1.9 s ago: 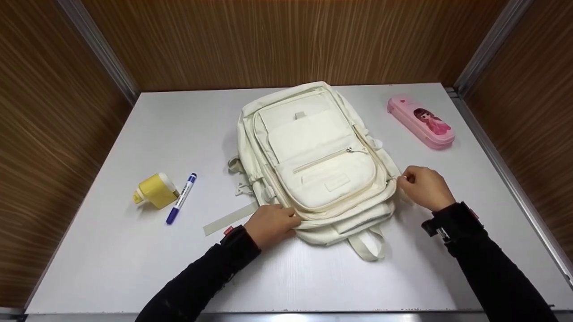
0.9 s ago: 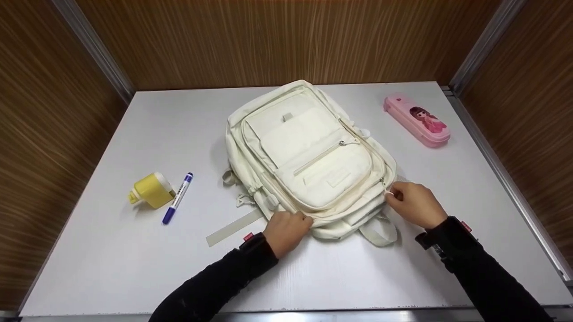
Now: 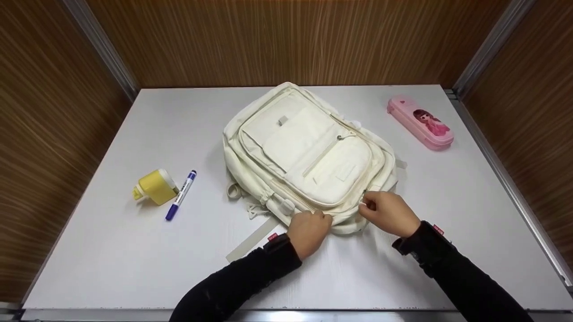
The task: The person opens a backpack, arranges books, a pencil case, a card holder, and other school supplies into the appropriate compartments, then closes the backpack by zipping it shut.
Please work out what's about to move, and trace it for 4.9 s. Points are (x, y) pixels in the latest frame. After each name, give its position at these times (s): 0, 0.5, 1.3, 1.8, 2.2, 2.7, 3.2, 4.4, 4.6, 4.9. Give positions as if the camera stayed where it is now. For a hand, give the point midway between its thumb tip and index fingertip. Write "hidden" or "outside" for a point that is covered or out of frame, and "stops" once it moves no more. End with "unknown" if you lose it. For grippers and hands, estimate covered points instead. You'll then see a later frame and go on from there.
left hand: (327, 223) (302, 224) (312, 220) (322, 218) (318, 220) (275, 194) (283, 201) (287, 206) stops
right hand: (371, 207) (375, 206) (375, 210) (358, 223) (357, 220) (373, 216) (381, 219) (365, 221) (357, 220) (355, 215)

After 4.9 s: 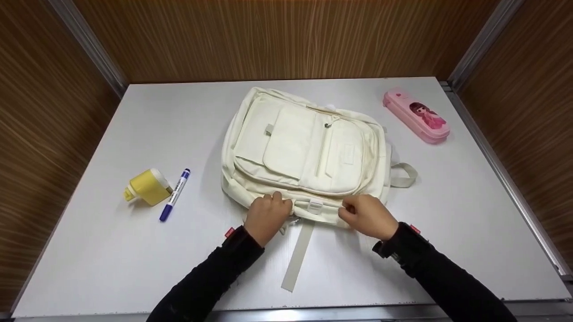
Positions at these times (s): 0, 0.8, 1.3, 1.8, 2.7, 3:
right hand: (353, 211) (332, 213) (309, 200) (293, 197) (382, 140) unknown

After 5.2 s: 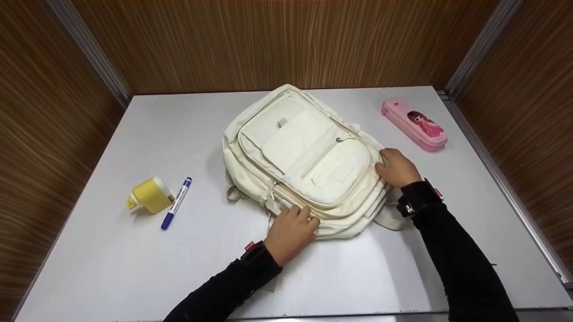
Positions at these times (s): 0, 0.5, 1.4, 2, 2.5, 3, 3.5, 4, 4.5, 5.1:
left hand: (319, 226) (305, 222) (281, 208) (266, 198) (282, 196) (308, 203) (306, 189) (307, 172) (306, 167) (305, 163)
right hand: (384, 155) (385, 165) (378, 189) (371, 199) (369, 198) (371, 193) (391, 178) (432, 141) (430, 138) (429, 146)

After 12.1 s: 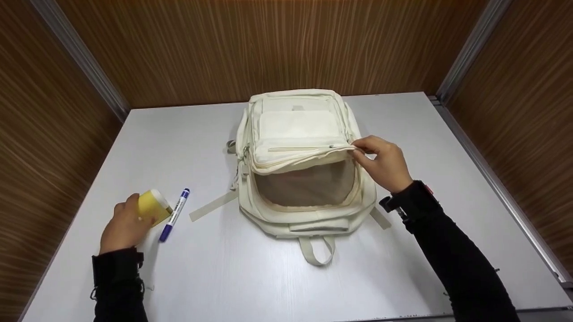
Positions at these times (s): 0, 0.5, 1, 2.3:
yellow and white pencil sharpener: hidden (151, 206) (198, 190) (331, 182)

